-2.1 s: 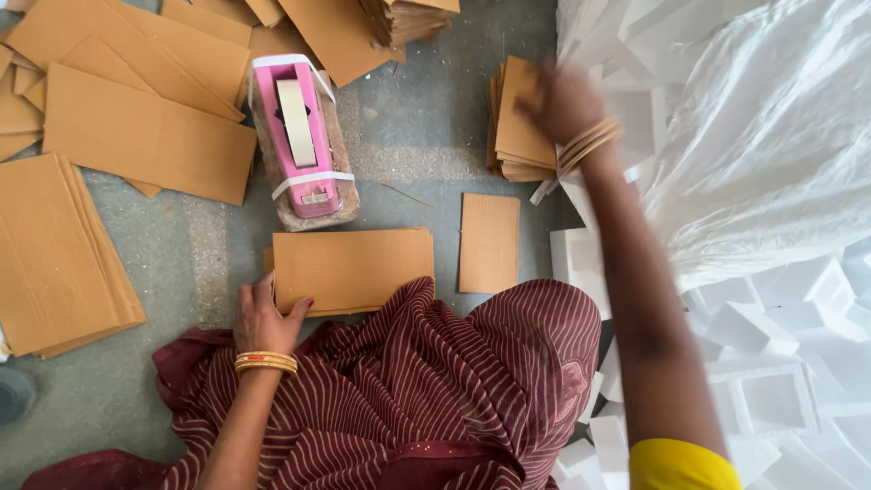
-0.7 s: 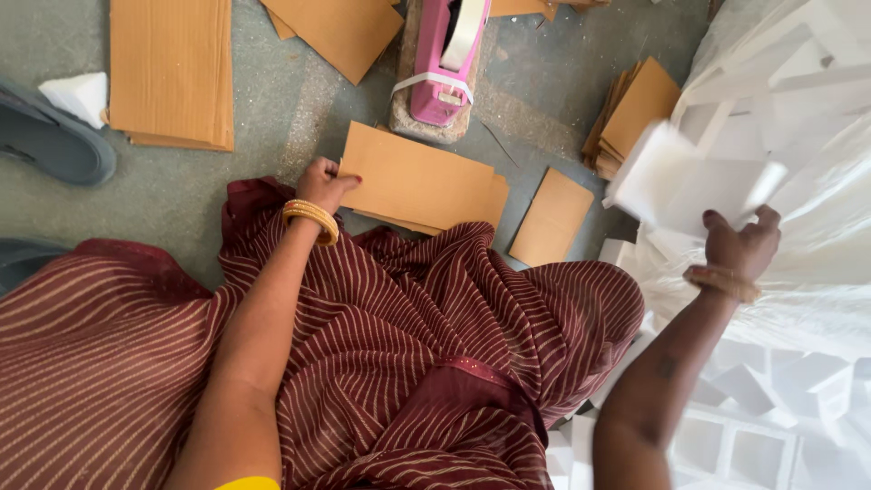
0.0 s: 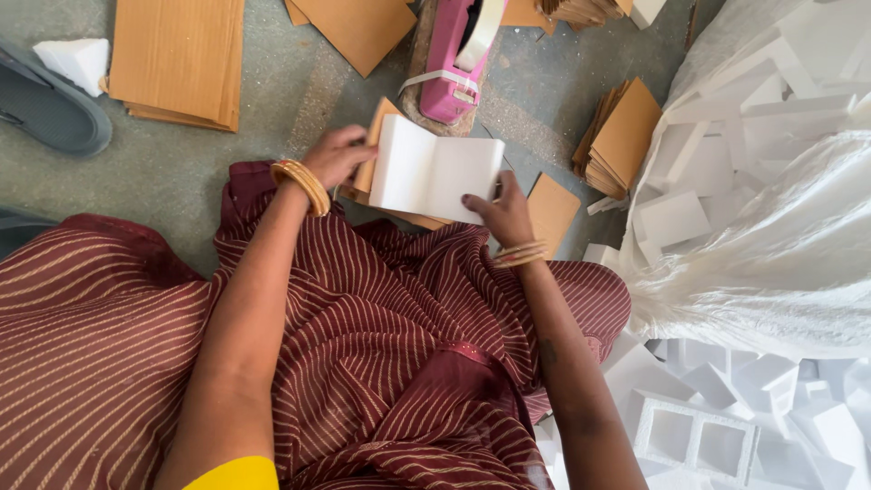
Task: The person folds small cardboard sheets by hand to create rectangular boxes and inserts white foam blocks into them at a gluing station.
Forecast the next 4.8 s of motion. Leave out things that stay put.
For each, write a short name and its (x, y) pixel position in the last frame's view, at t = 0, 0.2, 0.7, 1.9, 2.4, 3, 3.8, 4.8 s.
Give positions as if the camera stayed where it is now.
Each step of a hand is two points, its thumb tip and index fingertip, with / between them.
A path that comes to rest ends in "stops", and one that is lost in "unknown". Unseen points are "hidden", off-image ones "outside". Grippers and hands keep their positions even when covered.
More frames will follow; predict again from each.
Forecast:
white L-shaped foam piece: (435, 171) (438, 169) (442, 193) (469, 189) (474, 179) (476, 182) (469, 189) (446, 232)
long brown cardboard sheet: (376, 143) (373, 135) (402, 133) (451, 139) (465, 139) (475, 144) (453, 141) hidden
stack of small cardboard sheets: (621, 136) (621, 136) (621, 136) (621, 136) (641, 126) (578, 145) (581, 166) (581, 166)
small brown cardboard sheet: hidden hidden hidden hidden hidden hidden (573, 151) (448, 208)
left hand: (377, 153)/(362, 158) (424, 168)/(380, 108) (416, 180)/(420, 136) (454, 167)/(463, 138) (450, 164)/(463, 133) (450, 168)/(465, 136) (455, 169)/(465, 140) (468, 179)/(461, 155)
right hand: (468, 197)/(491, 184) (455, 202)/(475, 193) (471, 192)/(495, 156) (574, 146)/(584, 121) (656, 136)/(667, 140) (580, 155)/(604, 148) (569, 164)/(599, 123) (481, 182)/(476, 152)

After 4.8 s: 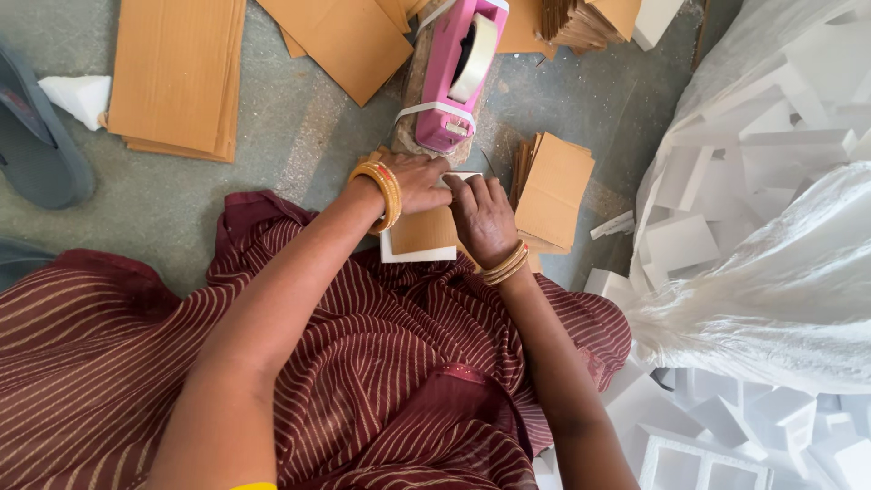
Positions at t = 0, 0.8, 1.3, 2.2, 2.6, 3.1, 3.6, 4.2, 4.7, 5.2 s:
white L-shaped foam piece: (422, 250) (453, 184) (447, 177) (452, 171) (451, 168) (450, 167) (451, 172) (449, 184) (447, 189) (425, 174)
long brown cardboard sheet: hidden hidden hidden hidden hidden hidden hidden (451, 167) (448, 169) (429, 157)
small brown cardboard sheet: (423, 226) (429, 223) (429, 215) (433, 204) (420, 206) (425, 207) (433, 206) (436, 212) (436, 210) (420, 209)
left hand: (444, 196)/(438, 172) (419, 199)/(439, 163) (415, 179)/(425, 142) (423, 172)/(431, 150) (426, 170)/(436, 139) (412, 182)/(435, 142) (415, 171)/(428, 153) (419, 176)/(434, 158) (424, 172)/(435, 158) (415, 183)/(403, 149)
right hand: (457, 200)/(450, 170) (433, 202)/(490, 132) (436, 190)/(463, 166) (474, 92)/(472, 111) (431, 191)/(426, 194) (432, 185)/(472, 182) (489, 164)/(506, 128) (456, 137)/(478, 106) (444, 168)/(481, 124) (468, 160)/(462, 161)

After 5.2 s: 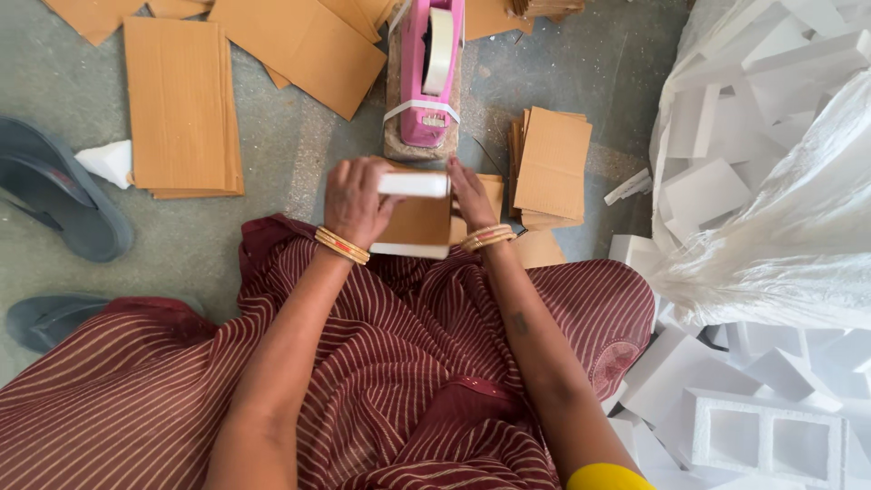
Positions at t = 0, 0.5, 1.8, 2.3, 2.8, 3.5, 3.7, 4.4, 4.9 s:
white L-shaped foam piece: (412, 186) (423, 183) (436, 174) (437, 174) (430, 182) (429, 183) (435, 217) (415, 187) (427, 184)
long brown cardboard sheet: (412, 170) hidden hidden hidden hidden hidden (428, 195) hidden hidden
small brown cardboard sheet: (414, 220) (399, 217) (431, 190) (424, 195) (427, 198) (423, 231) (422, 240) (426, 223) (431, 204)
left hand: (402, 198)/(383, 168) (420, 242)/(407, 243) (413, 186)/(407, 161) (403, 186)/(406, 165) (388, 191)/(403, 170) (394, 188)/(409, 166) (398, 207)/(408, 187) (392, 232)/(372, 199) (416, 196)/(415, 148)
right hand: (451, 165)/(449, 166) (438, 211)/(443, 168) (435, 214)/(434, 213) (425, 198)/(466, 189) (455, 158)/(465, 122) (432, 158)/(457, 106) (433, 190)/(459, 137) (445, 225)/(458, 191) (436, 208)/(438, 171)

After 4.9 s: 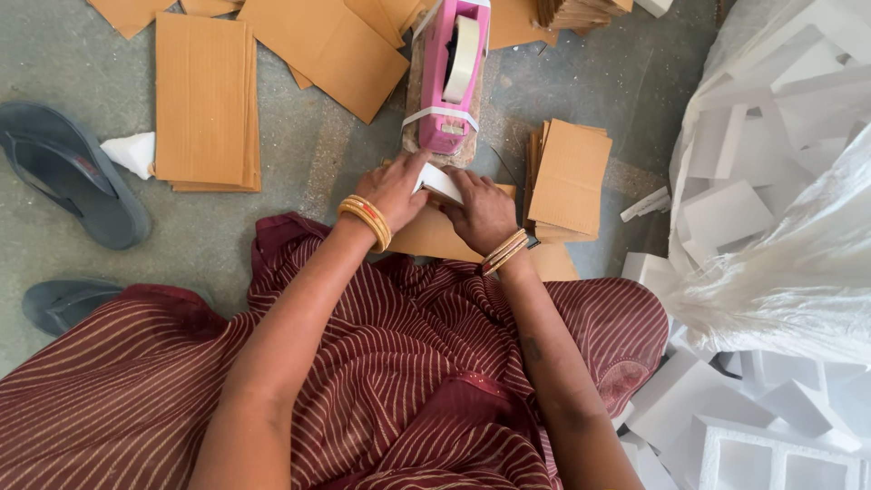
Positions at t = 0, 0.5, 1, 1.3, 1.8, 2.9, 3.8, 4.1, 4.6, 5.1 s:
white L-shaped foam piece: (435, 182) (455, 184) (454, 178) (455, 174) (455, 178) (451, 204) (442, 204) (444, 213) (441, 159) (475, 234)
long brown cardboard sheet: hidden hidden hidden hidden hidden (440, 182) (450, 189) (457, 197) hidden hidden
small brown cardboard sheet: (438, 203) (451, 202) (450, 194) (430, 208) (449, 193) hidden (426, 238) (426, 246) (433, 215) (471, 283)
left hand: (423, 194)/(425, 146) (422, 188)/(424, 152) (424, 185)/(417, 148) (425, 185)/(420, 143) (425, 188)/(420, 142) (424, 204)/(424, 167) (422, 210)/(411, 174) (425, 222)/(415, 185) (401, 207)/(397, 190) (394, 241)/(401, 220)
right hand: (443, 207)/(447, 170) (467, 100)/(466, 116) (439, 200)/(436, 202) (443, 191)/(444, 199) (515, 177)/(520, 170) (447, 174)/(475, 116) (522, 198)/(503, 185) (512, 199)/(502, 200) (484, 218)/(486, 184) (518, 241)/(514, 219)

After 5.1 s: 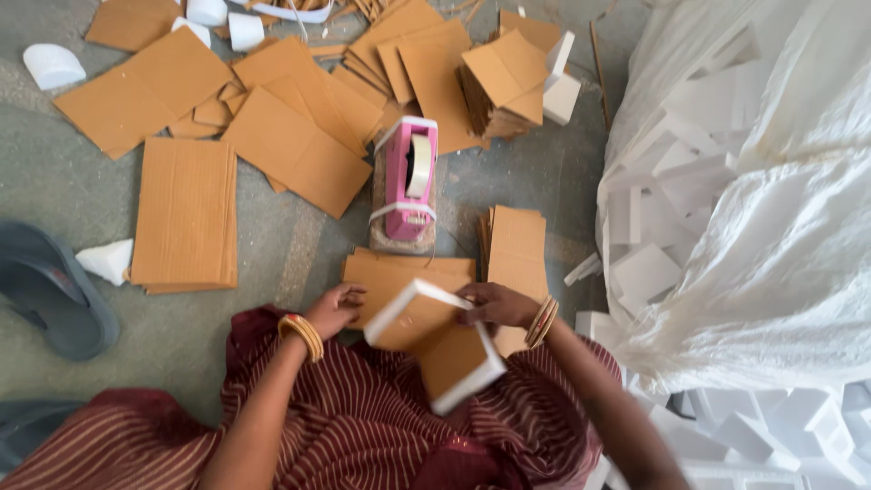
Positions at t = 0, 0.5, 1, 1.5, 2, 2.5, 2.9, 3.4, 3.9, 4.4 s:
white L-shaped foam piece: hidden hidden hidden (622, 281) (512, 266) (406, 284) (404, 278) (394, 288) (397, 286) (402, 267)
long brown cardboard sheet: (388, 279) (388, 279) (388, 279) (405, 287) (393, 284) (367, 281) (352, 269) stops
left hand: (360, 312)/(365, 292) (363, 294)/(350, 263) (366, 299)/(351, 256) (369, 298)/(353, 256) (353, 287)/(329, 266) (342, 288)/(321, 258) (405, 281)/(381, 259) (363, 287)/(351, 255) (368, 293)/(350, 267) (372, 300)/(364, 276)

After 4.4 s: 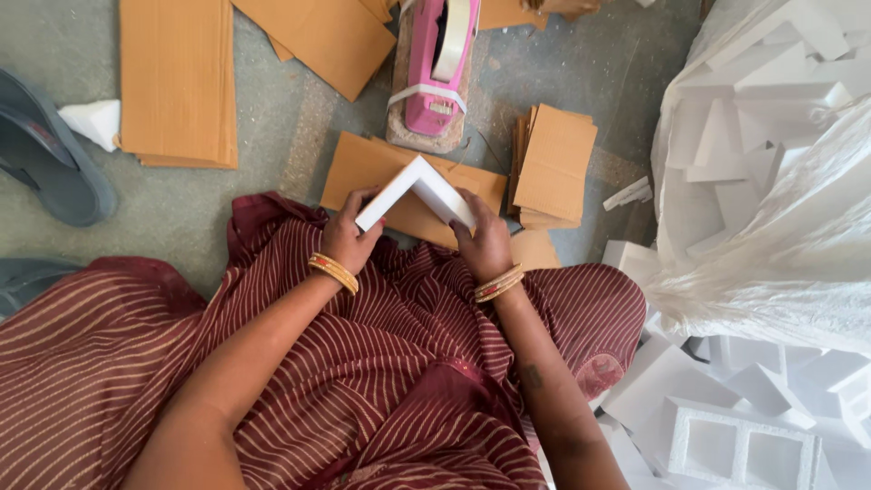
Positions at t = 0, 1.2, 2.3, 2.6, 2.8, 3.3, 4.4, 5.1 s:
white L-shaped foam piece: (416, 184) (437, 179) (423, 191) (424, 187) (433, 161) (439, 164) (426, 164) (426, 163)
small brown cardboard sheet: hidden (548, 163) (546, 180) (426, 225) (417, 218) (421, 208) (413, 206) (413, 202)
left hand: (380, 217)/(374, 189) (427, 159)/(433, 130) (421, 164)/(435, 136) (427, 169)/(434, 143) (430, 176)/(434, 152) (408, 173)/(420, 150) (411, 175)/(405, 146) (407, 176)/(403, 156)
right hand: (451, 222)/(459, 190) (548, 167)/(567, 119) (569, 186)/(591, 170) (461, 211)/(453, 199) (442, 188)/(437, 172) (427, 183)/(453, 113) (420, 178)/(437, 135) (428, 179)/(433, 148)

